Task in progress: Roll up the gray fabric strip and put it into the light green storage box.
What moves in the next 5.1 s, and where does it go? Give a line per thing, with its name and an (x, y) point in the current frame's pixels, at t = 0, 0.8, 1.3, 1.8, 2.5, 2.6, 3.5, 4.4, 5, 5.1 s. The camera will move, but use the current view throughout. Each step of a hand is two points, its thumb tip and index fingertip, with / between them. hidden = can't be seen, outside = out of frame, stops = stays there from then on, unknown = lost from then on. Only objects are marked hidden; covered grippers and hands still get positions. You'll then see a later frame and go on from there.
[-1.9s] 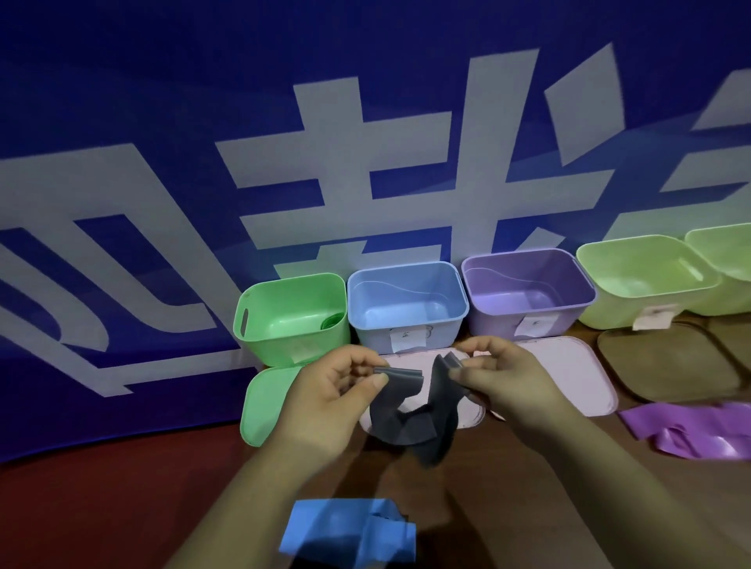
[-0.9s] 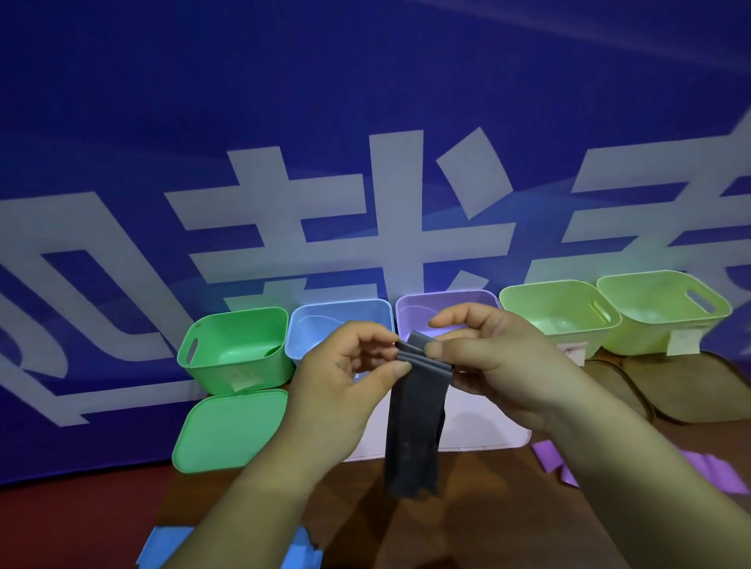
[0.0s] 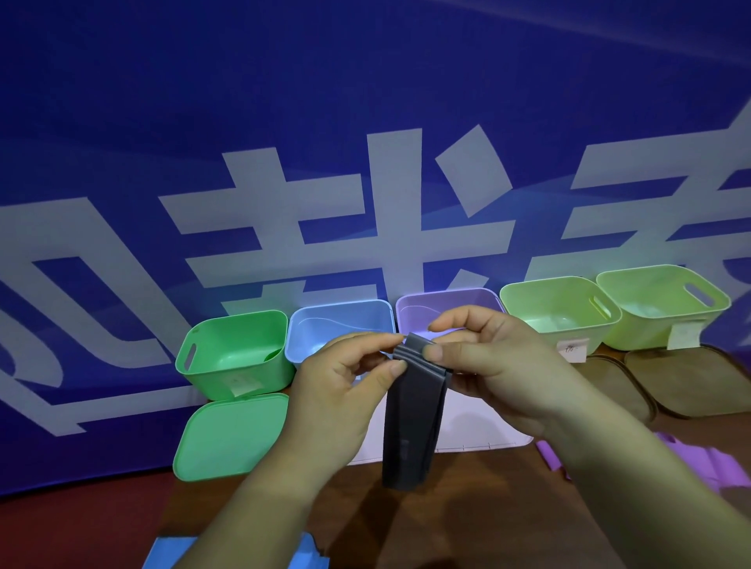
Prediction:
gray fabric strip: (414, 413) (406, 399) (411, 399) (421, 394) (458, 358) (473, 344) (585, 314) (619, 333) (542, 337) (510, 332)
left hand: (402, 360)/(410, 328) (398, 352)/(403, 332) (399, 345)/(405, 332) (403, 337)/(412, 298) (434, 281)/(436, 244) (447, 274)/(443, 209) (570, 234)/(616, 150) (589, 233)/(621, 170) (509, 220)/(529, 177) (495, 214)/(511, 172)
right hand: (423, 355)/(429, 331) (422, 320)/(429, 308) (429, 325)/(429, 310) (436, 325)/(435, 310) (467, 273)/(464, 244) (480, 250)/(478, 218) (623, 232)/(631, 146) (636, 215)/(643, 169) (554, 231)/(552, 164) (533, 235)/(533, 163)

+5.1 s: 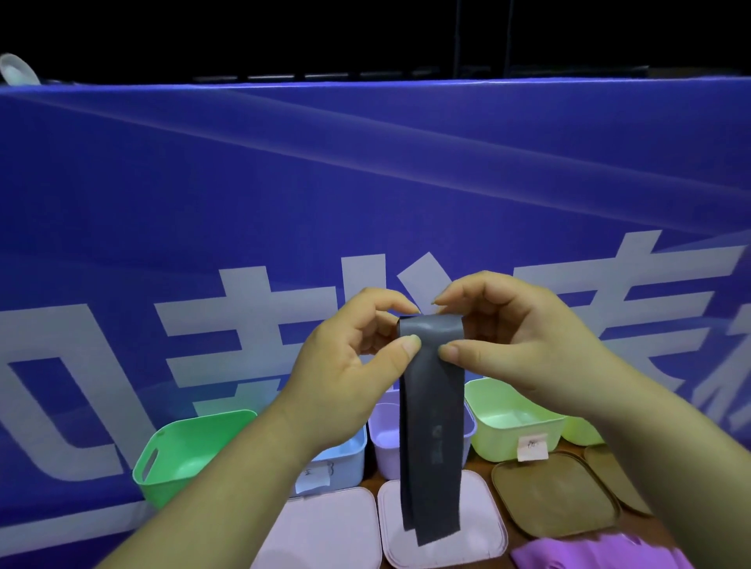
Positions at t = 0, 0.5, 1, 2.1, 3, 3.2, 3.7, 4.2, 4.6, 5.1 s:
gray fabric strip: (431, 425) (387, 437) (410, 456) (693, 396) (709, 364) (727, 371) (736, 370) (690, 373) (641, 377) (577, 357)
left hand: (416, 341)/(423, 316) (393, 379)/(391, 324) (415, 391)/(422, 328) (655, 349)/(639, 266) (684, 320)/(679, 279) (697, 317)/(680, 280) (729, 327)/(699, 269) (655, 336)/(656, 276) (606, 330)/(612, 288) (556, 339)/(554, 264)
right hand: (444, 355)/(436, 311) (412, 353)/(407, 311) (445, 356)/(438, 324) (704, 326)/(702, 287) (720, 282)/(698, 272) (736, 318)/(720, 280) (737, 313)/(730, 278) (705, 308)/(689, 279) (650, 310)/(628, 278) (590, 313)/(582, 273)

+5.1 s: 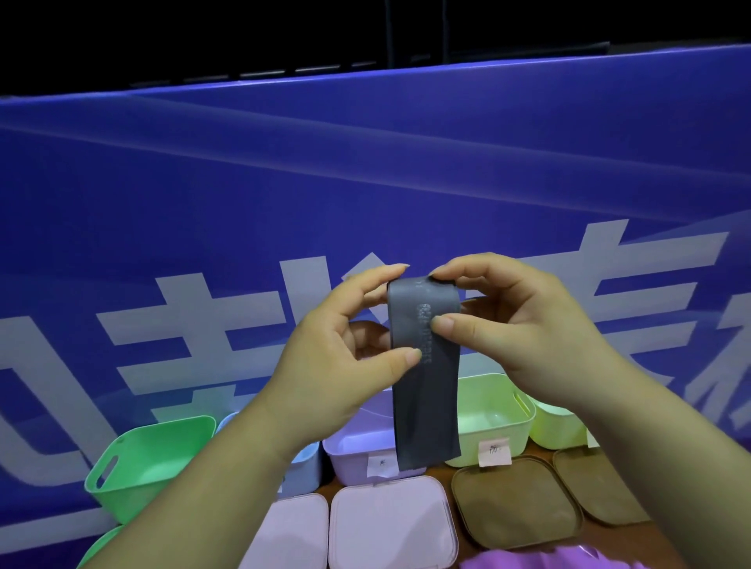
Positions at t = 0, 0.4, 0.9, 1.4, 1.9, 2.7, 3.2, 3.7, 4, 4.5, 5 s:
gray fabric strip: (425, 373) (406, 366) (403, 384) (408, 379) (403, 371) (403, 363) (398, 357) (399, 364) (399, 363) (387, 354) (374, 361)
left hand: (412, 352)/(407, 270) (396, 341)/(392, 267) (386, 343)/(389, 285) (394, 360)/(384, 266) (392, 345)/(390, 277) (395, 351)/(387, 277) (388, 358)/(381, 276) (382, 356)/(382, 298) (376, 353)/(376, 285) (373, 372)/(363, 283) (358, 361)/(361, 299)
right hand: (439, 323)/(432, 279) (429, 314)/(421, 279) (422, 338)/(412, 285) (423, 329)/(414, 285) (425, 316)/(416, 286) (414, 336)/(408, 286) (416, 336)/(410, 287) (406, 351)/(400, 293) (405, 355)/(400, 299) (400, 349)/(400, 300) (384, 325)/(379, 294)

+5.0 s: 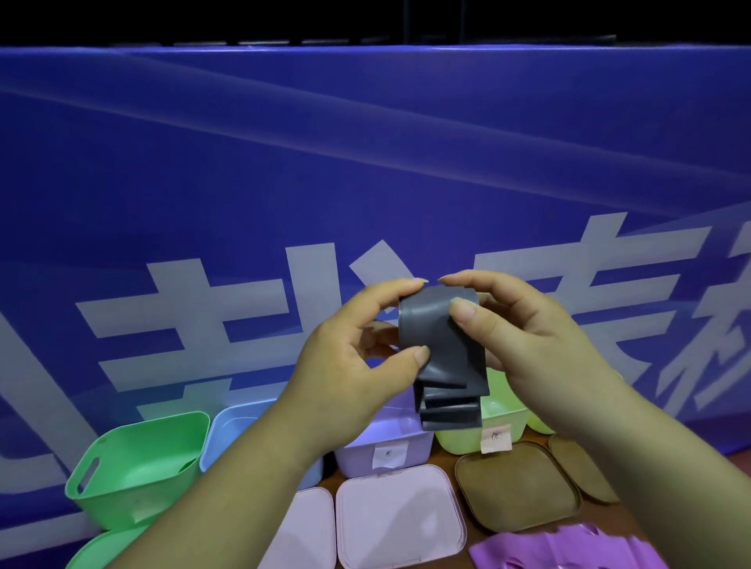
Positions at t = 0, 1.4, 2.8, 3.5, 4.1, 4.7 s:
gray fabric strip: (444, 352) (383, 412) (601, 338) (570, 358) (583, 400) (584, 396)
left hand: (420, 352)/(422, 285) (347, 367)/(356, 323) (600, 347)/(600, 308) (572, 356)/(576, 343) (587, 398)/(588, 385) (587, 394)/(586, 380)
right hand: (465, 312)/(445, 280) (394, 385)/(384, 361) (629, 319)/(611, 308) (607, 370)/(603, 350) (615, 384)/(606, 356) (614, 386)/(605, 358)

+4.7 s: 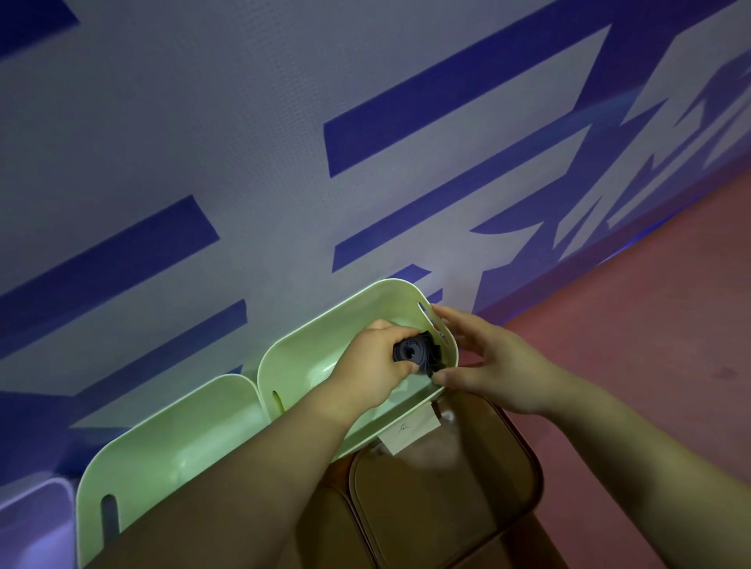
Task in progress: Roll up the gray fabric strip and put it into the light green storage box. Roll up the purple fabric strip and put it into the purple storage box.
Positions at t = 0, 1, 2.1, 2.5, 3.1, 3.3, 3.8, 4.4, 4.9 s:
left hand: (413, 365)/(417, 327) (412, 369)/(407, 321) outside outside outside outside outside outside unknown
right hand: (439, 380)/(430, 306) (432, 378)/(429, 311) outside outside outside outside outside outside unknown

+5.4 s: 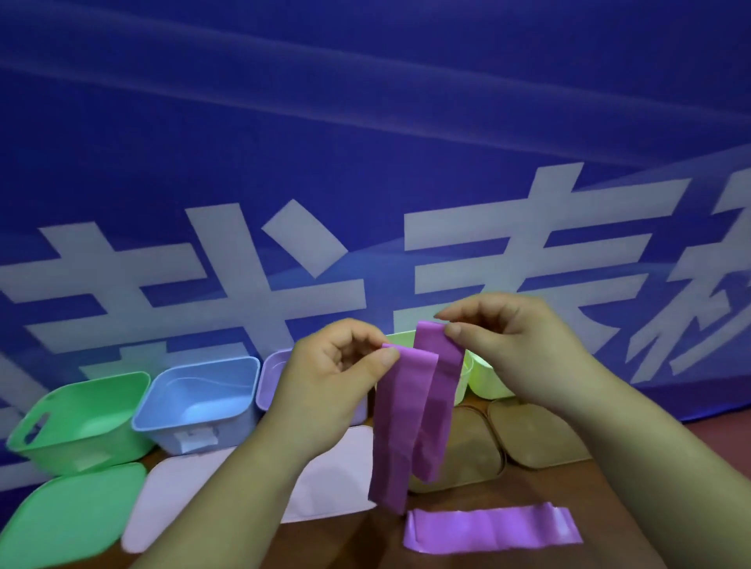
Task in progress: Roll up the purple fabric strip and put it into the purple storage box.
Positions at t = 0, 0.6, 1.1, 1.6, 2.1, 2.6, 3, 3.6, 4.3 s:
purple fabric strip: (399, 425) (297, 426) (262, 441) (252, 434) (246, 448) (253, 452) (302, 492) (368, 493) (451, 464)
purple fabric strip: (438, 399) (336, 437) (287, 459) hidden hidden hidden hidden hidden hidden
left hand: (391, 352)/(390, 350) (302, 354)/(296, 351) (272, 353)/(254, 345) (248, 358)/(244, 357) (249, 364)/(247, 356) (264, 373)/(244, 353) (303, 417)/(307, 409) (374, 453)/(380, 448) (451, 441)/(459, 434)
right hand: (448, 325)/(436, 320) (332, 335)/(326, 324) (298, 346)/(294, 335) (286, 348)/(282, 341) (275, 367)/(280, 354) (284, 391)/(283, 370) (327, 426)/(324, 418) (498, 497)/(498, 499) (568, 544)/(568, 528)

